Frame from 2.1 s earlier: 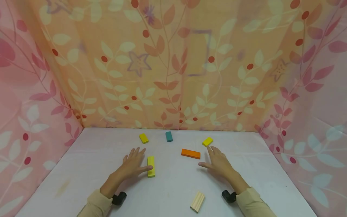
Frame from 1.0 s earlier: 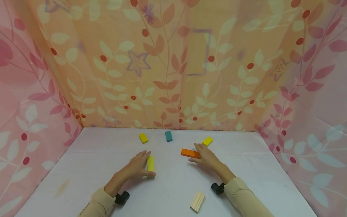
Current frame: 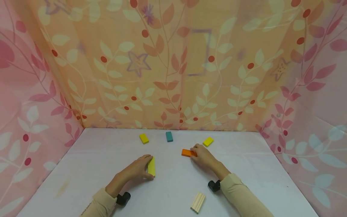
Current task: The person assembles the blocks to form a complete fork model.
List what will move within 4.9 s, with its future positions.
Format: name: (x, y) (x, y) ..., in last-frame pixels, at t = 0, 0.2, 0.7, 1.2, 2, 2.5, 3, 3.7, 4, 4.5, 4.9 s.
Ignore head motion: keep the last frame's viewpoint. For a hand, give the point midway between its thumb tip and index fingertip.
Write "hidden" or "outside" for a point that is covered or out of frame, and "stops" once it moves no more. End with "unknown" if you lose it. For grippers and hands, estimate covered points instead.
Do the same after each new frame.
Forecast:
long light-yellow block: (151, 167) (151, 167) (152, 167) (153, 167) (171, 165) (180, 166) stops
left hand: (153, 169) (153, 169) (152, 169) (154, 169) (173, 167) (182, 168) (183, 169) stops

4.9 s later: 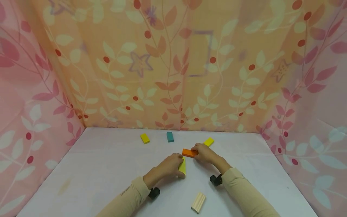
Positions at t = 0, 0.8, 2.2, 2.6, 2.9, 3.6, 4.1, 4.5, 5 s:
long orange block: (191, 154) (185, 153) (182, 154) stops
right hand: (192, 156) (185, 154) (182, 156) stops

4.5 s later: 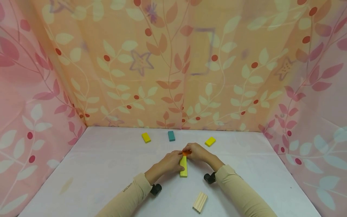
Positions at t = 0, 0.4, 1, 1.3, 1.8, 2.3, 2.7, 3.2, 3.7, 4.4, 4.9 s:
natural wood block: (200, 203) (200, 203) (200, 203) (200, 203) (200, 203) (200, 203) (200, 203) (200, 202) (200, 201) (199, 200) (196, 197)
right hand: (183, 155) (184, 156) (188, 158) (191, 162) (197, 168) (195, 185) (198, 200) (198, 207) (198, 207) (196, 205) (193, 200)

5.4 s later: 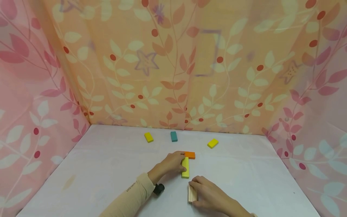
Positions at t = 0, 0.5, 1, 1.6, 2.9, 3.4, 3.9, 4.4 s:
natural wood block: (192, 193) (189, 188) (187, 186) stops
right hand: (190, 195) (186, 189) (184, 189) stops

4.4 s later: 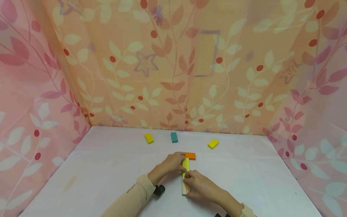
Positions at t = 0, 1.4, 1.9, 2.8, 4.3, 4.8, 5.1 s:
right hand: (184, 190) (193, 175) (203, 158) (210, 142) (211, 145) stops

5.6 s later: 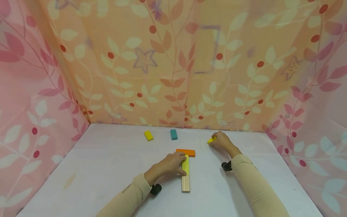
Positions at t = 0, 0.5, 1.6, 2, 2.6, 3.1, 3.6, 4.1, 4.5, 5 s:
small yellow block: (213, 140) (209, 138) (198, 139) (195, 141) (193, 143) stops
right hand: (211, 142) (207, 139) (196, 140) (193, 143) (191, 146) stops

